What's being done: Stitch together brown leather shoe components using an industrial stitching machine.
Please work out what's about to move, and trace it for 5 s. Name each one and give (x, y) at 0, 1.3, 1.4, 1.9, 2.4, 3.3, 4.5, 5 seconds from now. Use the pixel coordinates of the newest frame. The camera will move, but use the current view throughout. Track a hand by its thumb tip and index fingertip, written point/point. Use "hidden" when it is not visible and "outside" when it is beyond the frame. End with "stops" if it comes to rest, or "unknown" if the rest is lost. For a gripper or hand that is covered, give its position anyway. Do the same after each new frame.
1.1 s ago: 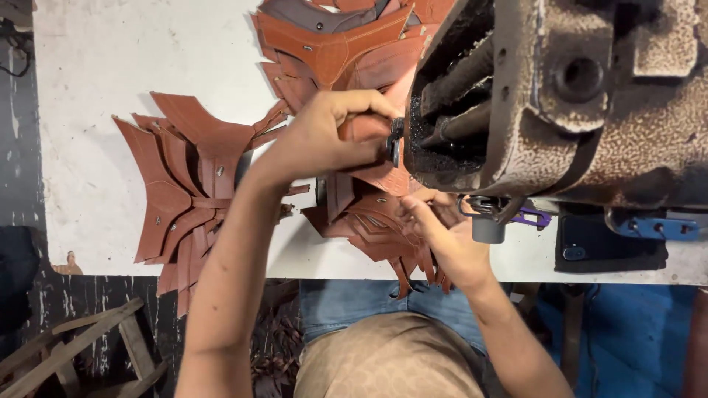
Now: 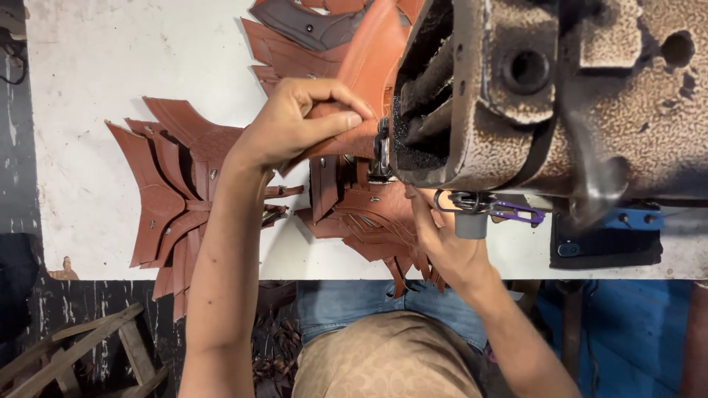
brown leather shoe upper with metal stud: (360, 116) (383, 209) (385, 203) (373, 160) (355, 146) (367, 167) (350, 139) (351, 135)
left hand: (355, 122)/(365, 116) (367, 179)/(357, 139) (370, 177)/(367, 140) (360, 154)/(368, 139) (349, 160)/(358, 144) (360, 171)/(367, 140) (365, 161)/(372, 146) (376, 154)/(386, 139)
right hand: (415, 198)/(410, 177) (409, 224)/(413, 192) (400, 226)/(414, 186) (411, 219)/(411, 194) (416, 201)/(412, 177) (397, 209)/(396, 182) (497, 207)/(499, 197) (661, 242)/(658, 228)

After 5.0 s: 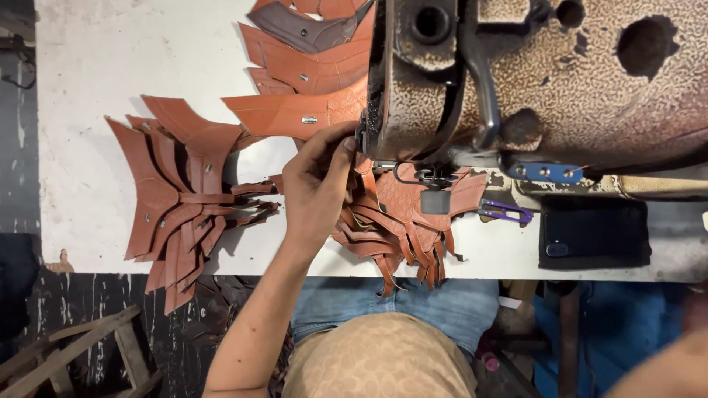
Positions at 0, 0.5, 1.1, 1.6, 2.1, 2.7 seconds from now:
brown leather shoe upper with metal stud: (326, 124) (266, 142) (297, 145) (298, 147) (297, 141) (324, 149)
dark smartphone: (594, 233) (594, 233) (617, 247) (639, 248) (627, 243) (625, 240)
left hand: (349, 141)/(360, 127) (230, 101)/(238, 94) (285, 136)/(278, 108) (288, 133)/(277, 109) (290, 133)/(278, 99) (336, 189)/(321, 156)

